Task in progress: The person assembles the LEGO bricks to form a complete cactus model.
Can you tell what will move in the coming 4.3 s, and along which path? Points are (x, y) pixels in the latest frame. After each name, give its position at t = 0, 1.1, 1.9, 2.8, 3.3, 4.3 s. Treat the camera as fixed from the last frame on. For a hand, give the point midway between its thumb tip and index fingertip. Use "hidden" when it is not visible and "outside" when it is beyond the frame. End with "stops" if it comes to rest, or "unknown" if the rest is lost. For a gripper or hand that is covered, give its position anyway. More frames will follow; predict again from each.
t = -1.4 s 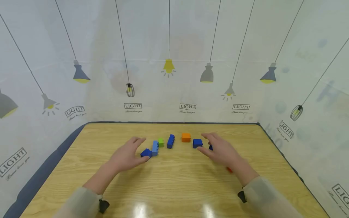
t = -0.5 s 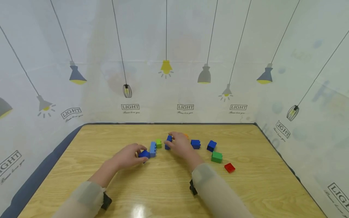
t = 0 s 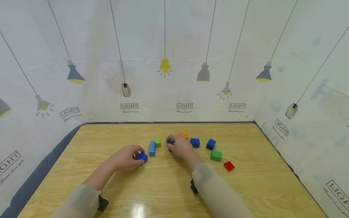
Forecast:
dark blue square brick: (142, 157) (160, 163) (176, 166) (177, 169) stops
long dark blue brick: (171, 144) (186, 151) (188, 157) (182, 162) stops
left hand: (147, 155) (162, 161) (176, 163) stops
right hand: (168, 141) (185, 149) (187, 154) (179, 160) stops

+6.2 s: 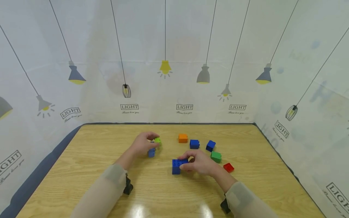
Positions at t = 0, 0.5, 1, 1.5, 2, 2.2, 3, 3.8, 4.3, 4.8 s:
lime green square brick: (158, 141) (160, 142) (162, 146) (169, 155) (176, 159) stops
left hand: (161, 139) (162, 139) (164, 144) (170, 152) (176, 157) (176, 158) (178, 157) (178, 158) (178, 158) (171, 152)

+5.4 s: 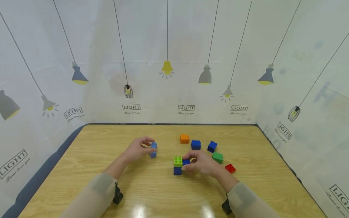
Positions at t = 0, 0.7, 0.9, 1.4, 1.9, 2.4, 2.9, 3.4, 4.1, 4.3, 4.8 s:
long light blue brick: (154, 150) (154, 147) (153, 147) (155, 145) (158, 146) (167, 151) (173, 156) stops
left hand: (157, 144) (158, 145) (158, 145) (158, 142) (164, 143) (173, 149) (179, 153) stops

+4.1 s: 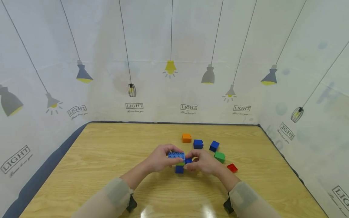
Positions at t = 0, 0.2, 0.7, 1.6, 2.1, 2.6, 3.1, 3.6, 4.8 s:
orange square brick: (187, 138) (187, 138) (187, 138) (187, 138) (187, 138) (187, 138) (187, 138) (188, 138) (171, 137)
left hand: (183, 154) (183, 154) (184, 154) (183, 153) (174, 138) (179, 135) (186, 133) (188, 135) (173, 135)

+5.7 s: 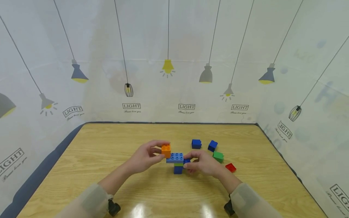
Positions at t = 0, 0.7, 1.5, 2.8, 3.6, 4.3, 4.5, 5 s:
left hand: (169, 148) (169, 149) (170, 149) (171, 148) (171, 148) (171, 148) (172, 148) (177, 151)

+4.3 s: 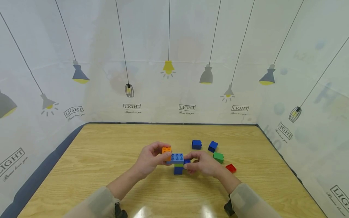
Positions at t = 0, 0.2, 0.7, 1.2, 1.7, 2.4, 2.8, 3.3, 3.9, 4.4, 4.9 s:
flat red square brick: (231, 168) (231, 168) (231, 168) (231, 168) (231, 168) (231, 168) (231, 168) (231, 169) (231, 170) (219, 162) (207, 162)
right hand: (184, 161) (184, 160) (184, 160) (184, 160) (184, 160) (216, 158) (230, 162) (228, 165) (226, 166) (215, 160) (204, 160)

